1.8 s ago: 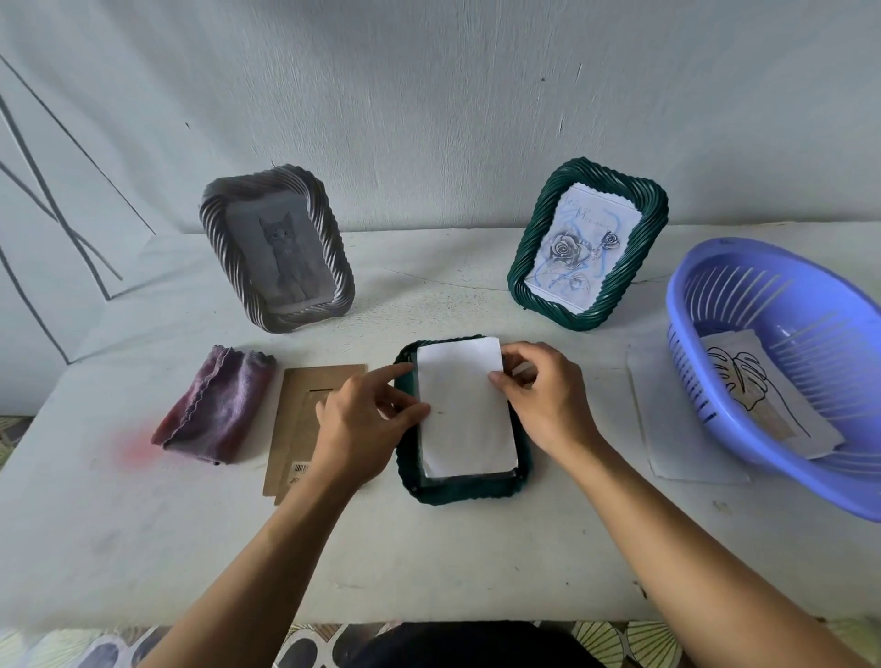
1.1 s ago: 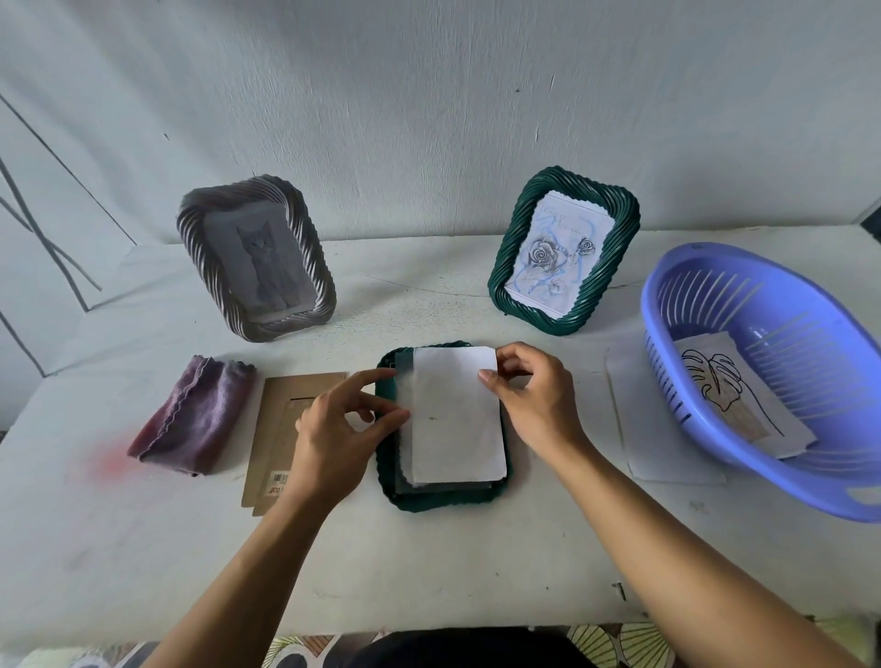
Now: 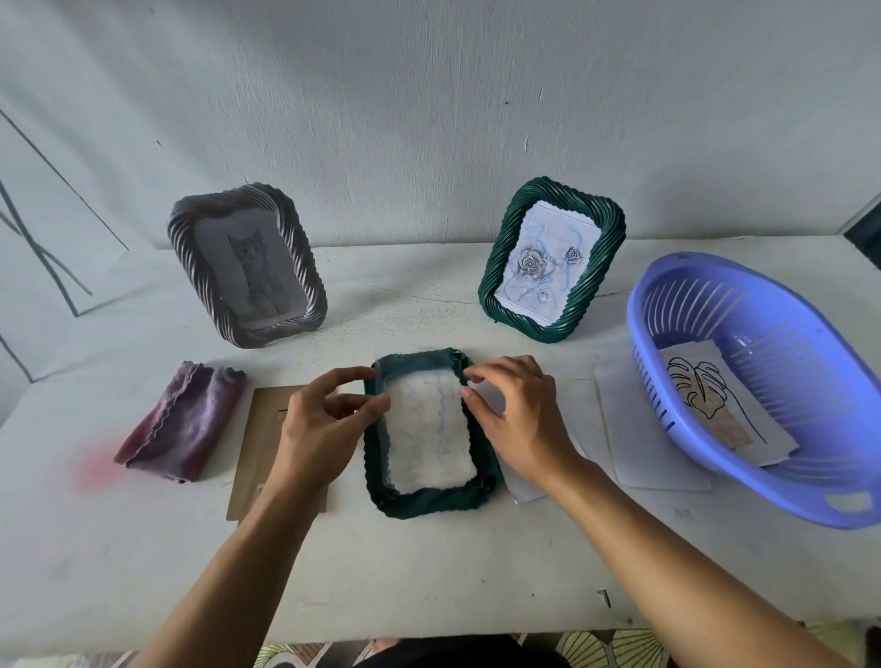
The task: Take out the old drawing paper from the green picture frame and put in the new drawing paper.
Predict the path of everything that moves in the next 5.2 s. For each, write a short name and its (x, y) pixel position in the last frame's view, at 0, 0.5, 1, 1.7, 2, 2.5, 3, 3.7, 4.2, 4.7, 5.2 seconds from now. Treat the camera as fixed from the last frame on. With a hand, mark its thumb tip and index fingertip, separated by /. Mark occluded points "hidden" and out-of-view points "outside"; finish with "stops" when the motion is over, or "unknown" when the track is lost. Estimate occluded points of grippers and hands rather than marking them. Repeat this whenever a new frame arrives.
rose drawing paper: (530, 448) (530, 448) (530, 448) (530, 448) (530, 448) (530, 448) (530, 448) (548, 426) (557, 407) (488, 386) (432, 429)
clear plastic pane: (428, 421) (426, 420) (427, 429) (426, 431) (427, 432) (425, 432) (433, 448) (433, 448) (433, 448) (433, 448) hidden
left hand: (388, 397)/(379, 375) (391, 391)/(379, 369) (401, 416)/(384, 391) (396, 419)/(384, 391) (395, 419)/(387, 394) (391, 422)/(385, 399) (389, 419)/(387, 405) (503, 384)/(487, 355) (511, 368)/(503, 351) (433, 344)/(409, 324) (399, 407)/(399, 382)
right hand: (463, 386)/(466, 375) (462, 373)/(463, 356) (458, 404)/(458, 376) (459, 405)/(467, 360) (461, 403)/(460, 392) (456, 404)/(455, 391) (476, 386)/(472, 374) (526, 399)/(547, 374) (531, 389)/(550, 351) (491, 358)/(491, 342) (459, 407)/(458, 385)

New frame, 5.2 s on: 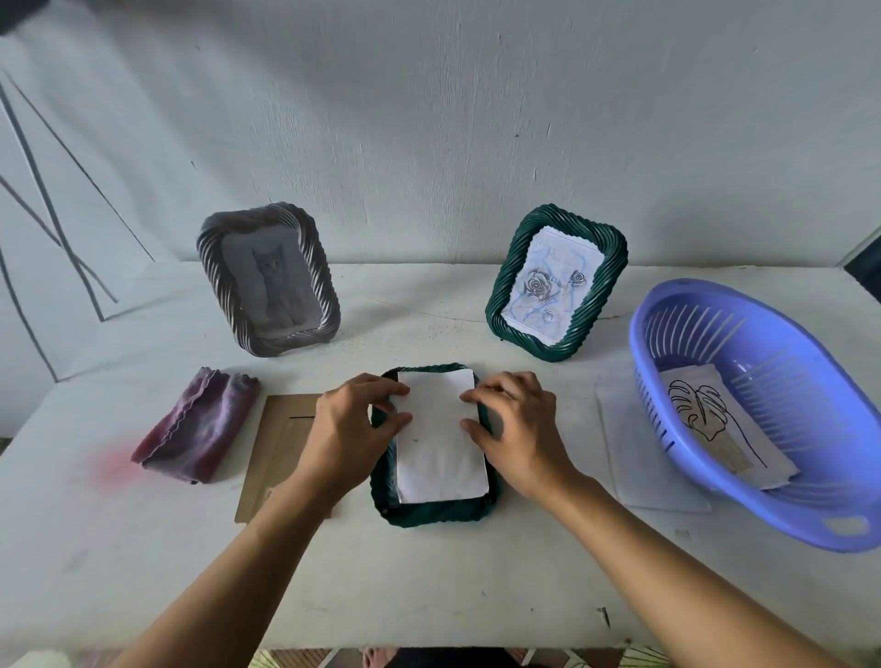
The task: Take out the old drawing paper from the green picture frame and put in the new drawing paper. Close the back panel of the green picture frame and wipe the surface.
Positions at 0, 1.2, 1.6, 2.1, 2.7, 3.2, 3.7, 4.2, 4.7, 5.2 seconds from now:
rose drawing paper: (439, 435) (429, 441) (430, 440) (433, 442) (435, 437) (436, 444) (439, 456) stops
brown cardboard back panel: (284, 456) (284, 456) (284, 456) (284, 456) (284, 456) (284, 456) (297, 456) (297, 450) (306, 446) (415, 431)
left hand: (406, 418)/(407, 394) (404, 453)/(398, 419) (408, 454)/(401, 419) (412, 455)/(401, 419) (412, 449)/(406, 412) (413, 450)/(407, 407) (330, 428)/(326, 415) (342, 458)/(320, 424) (338, 459)/(335, 435) (438, 421)/(432, 396)
right hand: (464, 421)/(463, 399) (457, 442)/(457, 412) (463, 441)/(458, 411) (475, 456)/(468, 421) (471, 459)/(470, 422) (471, 460)/(468, 431) stops

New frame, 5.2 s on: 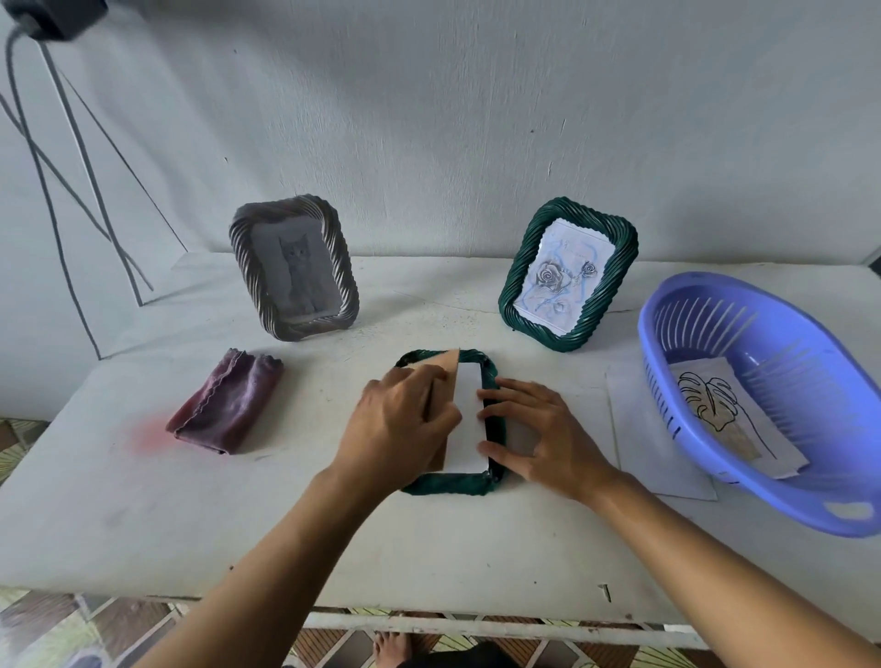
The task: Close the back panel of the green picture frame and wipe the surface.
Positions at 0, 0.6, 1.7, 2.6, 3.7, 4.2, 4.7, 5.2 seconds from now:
brown cardboard back panel: (428, 410) (440, 425) (441, 418) stops
left hand: (449, 400)/(445, 377) (442, 413)/(433, 386) (446, 475)/(438, 425) (454, 476)/(444, 427) (415, 463)/(418, 425) (418, 469)/(412, 437) (416, 470)/(409, 446) (417, 469)/(413, 455)
right hand: (481, 444)/(480, 416) (482, 441)/(484, 414) (482, 438)/(482, 411) (492, 430)/(487, 404) (488, 432)/(487, 408) (496, 441)/(492, 418) (497, 446)/(493, 450) (497, 460)/(488, 454)

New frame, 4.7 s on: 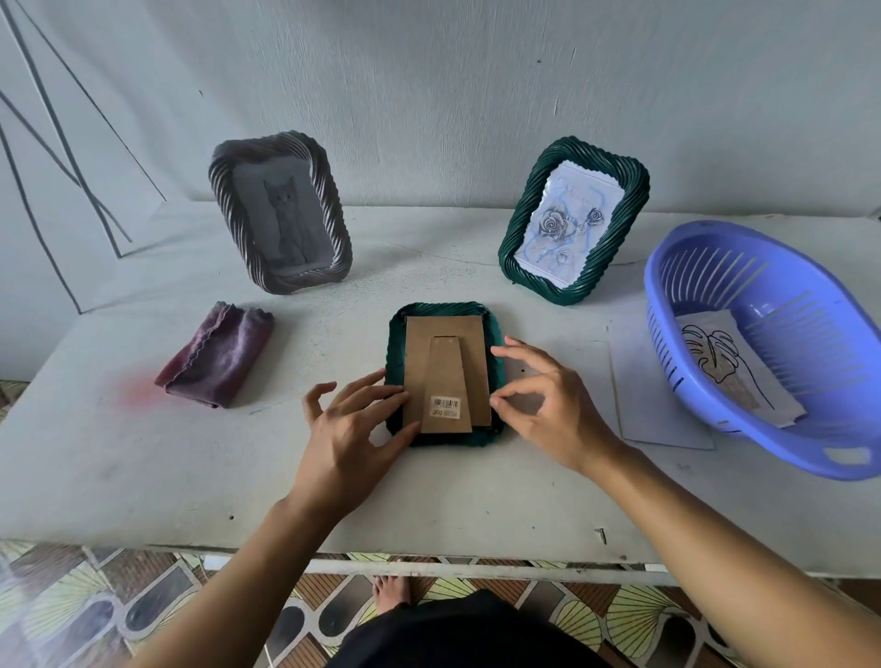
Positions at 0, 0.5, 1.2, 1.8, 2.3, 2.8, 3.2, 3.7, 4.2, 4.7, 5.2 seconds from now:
left hand: (415, 422)/(407, 400) (416, 421)/(411, 408) (417, 400)/(409, 414) (427, 357)/(404, 330) (417, 330)/(414, 326) (416, 334)/(404, 308) (414, 332)/(413, 302) (416, 332)/(416, 304) (415, 331)/(413, 308) (413, 334)/(406, 307) (405, 431)/(397, 415)
right hand: (496, 399)/(492, 403) (496, 413)/(487, 407) (488, 408)/(484, 375) (482, 360)/(490, 364) (476, 349)/(485, 342) (474, 345)/(485, 309) (472, 344)/(481, 307) (472, 346)/(478, 312) (473, 346)/(480, 314) (474, 346)/(478, 320) (502, 401)/(507, 397)

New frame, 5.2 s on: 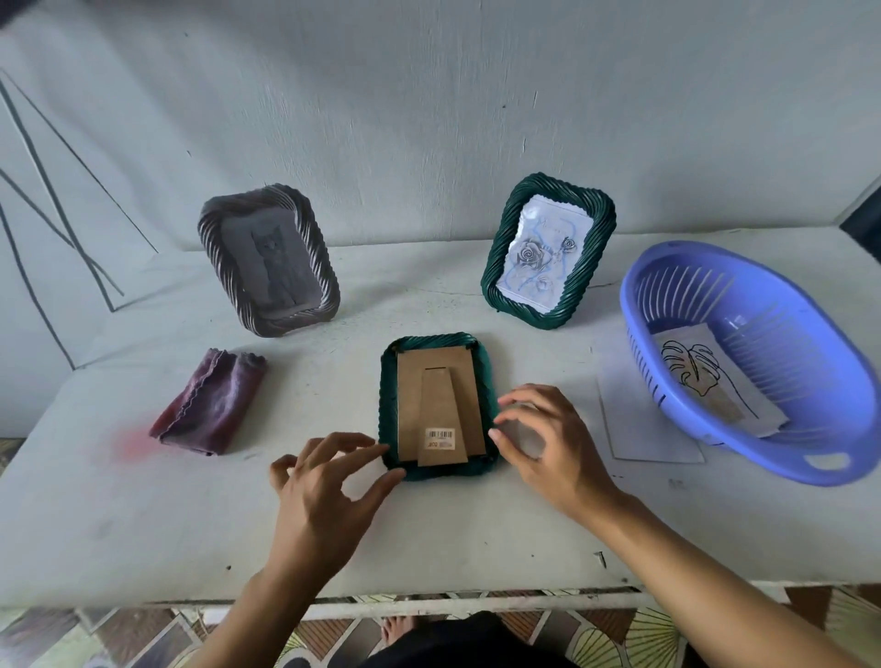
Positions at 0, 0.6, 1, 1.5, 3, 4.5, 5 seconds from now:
green woven picture frame: (438, 406) (438, 390) stops
brown cardboard back panel: (439, 405) (438, 389) stops
left hand: (399, 467)/(390, 451) (408, 448)/(394, 433) (407, 437)/(396, 438) (401, 432)/(394, 432) (400, 427)/(404, 437) (405, 433)/(398, 432) (435, 382)/(435, 364)
right hand: (493, 429)/(498, 425) (486, 430)/(489, 422) (481, 428)/(493, 425) (477, 429)/(492, 428) (479, 426)/(484, 422) (475, 426)/(486, 406) (475, 357)/(488, 357)

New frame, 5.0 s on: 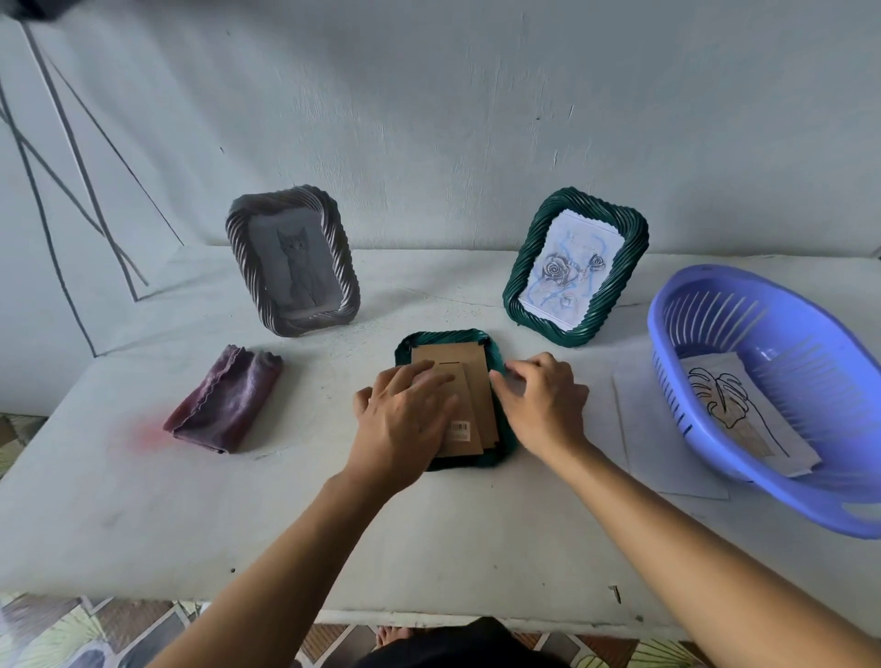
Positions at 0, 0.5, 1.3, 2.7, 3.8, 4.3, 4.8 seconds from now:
green woven picture frame: (453, 399) (455, 384) (421, 408) (422, 426) stops
rose drawing paper: hidden hidden (411, 394) (387, 418) stops
folded purple cloth: (226, 398) (226, 398) (226, 398) (232, 398) (415, 380) (434, 410) (426, 396)
left hand: (452, 394)/(453, 376) (490, 397)/(470, 364) (397, 399)/(374, 352) (234, 396)/(225, 364) (403, 371)/(385, 349) (377, 427)/(377, 383) (375, 437)/(373, 382)
right hand: (494, 371)/(507, 371) (502, 364)/(502, 349) (461, 386)/(464, 371) (471, 382)/(466, 378) (434, 372)/(448, 325) (458, 392)/(440, 367) (428, 422)/(423, 381)

